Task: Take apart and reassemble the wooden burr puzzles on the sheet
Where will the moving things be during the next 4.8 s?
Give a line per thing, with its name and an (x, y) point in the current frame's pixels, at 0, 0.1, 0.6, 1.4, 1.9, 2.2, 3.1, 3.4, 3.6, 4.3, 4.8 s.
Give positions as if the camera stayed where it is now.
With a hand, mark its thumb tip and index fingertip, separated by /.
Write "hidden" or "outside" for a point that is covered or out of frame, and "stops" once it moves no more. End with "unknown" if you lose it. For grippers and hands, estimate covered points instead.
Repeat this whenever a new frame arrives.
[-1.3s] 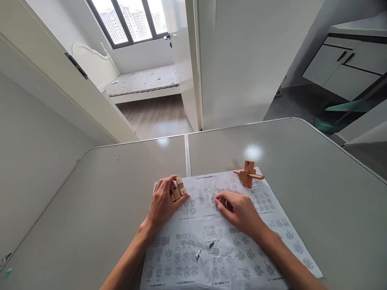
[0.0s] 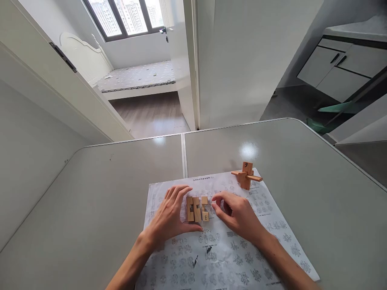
light notched wooden block: (190, 209) (190, 209) (185, 212) (183, 196) stops
light notched wooden block: (197, 209) (197, 209) (197, 209) (197, 209) (197, 209) (197, 209) (201, 199) (207, 196) (208, 196) (212, 203) (225, 208)
light notched wooden block with printed mark: (205, 209) (205, 209) (205, 210) (209, 204) (209, 204) (210, 203) (223, 192) (223, 194) (218, 198) (216, 204) (217, 207)
left hand: (200, 228)/(194, 190) (198, 226)/(194, 194) (190, 234)/(187, 199) (189, 207)/(183, 186) (187, 202)/(182, 184) (189, 205)/(187, 186) (188, 195)/(213, 199) (199, 189)/(219, 197) (201, 188)/(222, 197) (209, 196)/(230, 203) (212, 200)/(232, 206)
right hand: (214, 204)/(214, 206) (213, 207)/(212, 204) (207, 222)/(203, 199) (209, 215)/(209, 194) (209, 215)/(208, 193) (209, 215)/(208, 193) (217, 201)/(227, 181) (219, 202)/(225, 181) (214, 206)/(221, 185) (211, 210)/(215, 191) (211, 212)/(214, 194)

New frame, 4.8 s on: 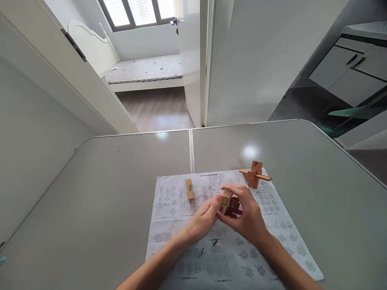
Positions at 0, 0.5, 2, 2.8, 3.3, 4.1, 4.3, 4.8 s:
light notched wooden block: (232, 203) (233, 206) (229, 211) (230, 210) (229, 213) (228, 211) (229, 211) (237, 215)
left hand: (222, 194)/(240, 202) (228, 202)/(232, 202) (229, 206)/(233, 206) (228, 203)/(234, 207) (231, 207)/(231, 207) (230, 207)/(230, 208) (229, 207)/(230, 206) (231, 214)/(233, 209)
right hand: (219, 206)/(223, 189) (220, 207)/(221, 189) (226, 195)/(216, 197) (228, 192)/(215, 196) (226, 193)/(215, 197) (226, 195)/(217, 198) (227, 195)/(217, 197) (241, 189)/(222, 193)

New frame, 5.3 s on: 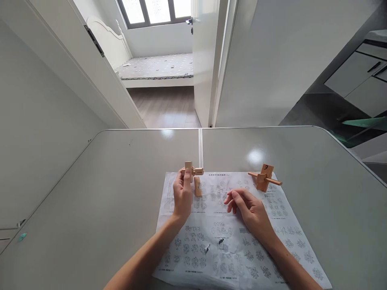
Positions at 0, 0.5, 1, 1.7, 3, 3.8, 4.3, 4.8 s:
light notched wooden block: (198, 186) (198, 186) (211, 208) (225, 199) (222, 196) (228, 196) (228, 193) (226, 195)
light notched wooden block: (196, 172) (212, 181) (212, 180) (213, 186) (213, 193) (222, 194) (221, 193) (224, 198)
light notched wooden block with printed mark: (189, 170) (206, 175) (206, 175) (208, 178) (212, 182) (216, 188) (218, 188) (219, 192)
left hand: (188, 167)/(195, 173) (207, 174)/(211, 179) (207, 174)/(212, 179) (207, 175)/(208, 178) (210, 178)/(215, 178) (224, 191)/(220, 181) (231, 204)/(223, 180) (231, 207)/(227, 180)
right hand: (232, 193)/(227, 198) (223, 203)/(220, 194) (219, 210)/(216, 206) (233, 194)/(229, 193) (225, 199)/(224, 196) (230, 200)/(229, 193) (231, 197)/(228, 189) (232, 199)/(225, 191)

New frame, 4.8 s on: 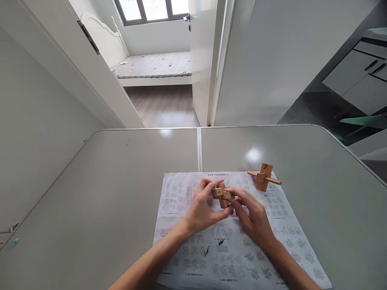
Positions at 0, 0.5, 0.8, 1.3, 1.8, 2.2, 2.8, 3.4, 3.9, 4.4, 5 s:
light notched wooden block: (226, 196) (227, 197) (227, 196) (228, 198) (227, 200) (229, 203) (241, 181) (246, 181) stops
light notched wooden block: (223, 199) (224, 201) (224, 201) (224, 203) (224, 206) (227, 210) (240, 183) (244, 181) stops
light notched wooden block with printed mark: (219, 193) (219, 194) (218, 194) (219, 195) (218, 197) (221, 204) (238, 182) (243, 180) stops
left hand: (231, 208)/(226, 181) (235, 212)/(227, 186) (234, 211)/(229, 187) (236, 217)/(231, 189) (235, 220)/(231, 193) (241, 228)/(232, 192) (228, 200)/(222, 175) (222, 193)/(222, 181) (220, 192)/(221, 185) (221, 201)/(205, 205) (222, 200)/(197, 203)
right hand: (232, 200)/(225, 192) (233, 199)/(226, 193) (237, 194)/(230, 187) (232, 200)/(228, 205) (231, 201)/(232, 216) (233, 198)/(241, 220) (244, 185)/(243, 200) (247, 183)/(245, 191) (237, 192)/(239, 205) (238, 194)/(245, 207) (237, 204)/(254, 211)

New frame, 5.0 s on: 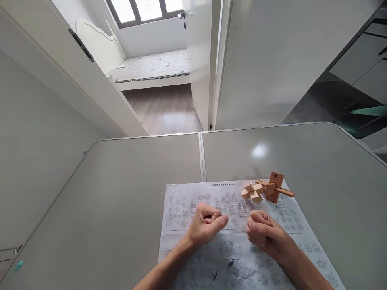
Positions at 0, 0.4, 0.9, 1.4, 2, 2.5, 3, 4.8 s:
brown wooden plank with side-notched slot: (275, 186) (275, 186) (275, 186) (275, 186) (275, 186) (275, 186) (275, 186) (246, 237)
brown slotted wooden plank: (285, 192) (285, 192) (285, 192) (285, 192) (285, 192) (285, 192) (285, 192) (237, 227)
brown C-notched wooden plank: (270, 189) (270, 189) (270, 189) (270, 189) (270, 189) (270, 189) (270, 189) (234, 234)
left hand: (231, 220)/(204, 222) (219, 222)/(201, 216) (212, 225)/(201, 216) (210, 221)/(202, 221) (194, 193)/(193, 210) (188, 193)/(189, 210) (189, 193)/(188, 210) (257, 274)/(239, 213)
right hand: (248, 223)/(266, 227) (250, 217)/(264, 224) (248, 214)/(262, 221) (264, 211)/(272, 223) (322, 195)/(335, 220) (285, 199)/(276, 174) (287, 182)/(270, 182) unknown

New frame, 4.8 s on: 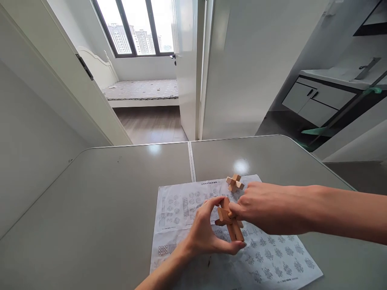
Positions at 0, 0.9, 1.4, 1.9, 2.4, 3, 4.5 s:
brown wooden plank with side-notched slot: (232, 221) (228, 216) (222, 208) (194, 202) (178, 206) (177, 207) hidden
brown slotted wooden plank: (226, 217) (240, 219) (239, 216) (232, 219) (205, 229) (178, 206) (179, 218)
brown C-notched wooden plank: (223, 221) (234, 217) (240, 214) (227, 218) (201, 225) (179, 205) (187, 214)
left hand: (243, 247)/(225, 200) (239, 240)/(221, 196) (234, 229)/(216, 192) (201, 215)/(192, 185) (184, 218)/(178, 189) (186, 232)/(171, 185) (165, 203)/(182, 195)

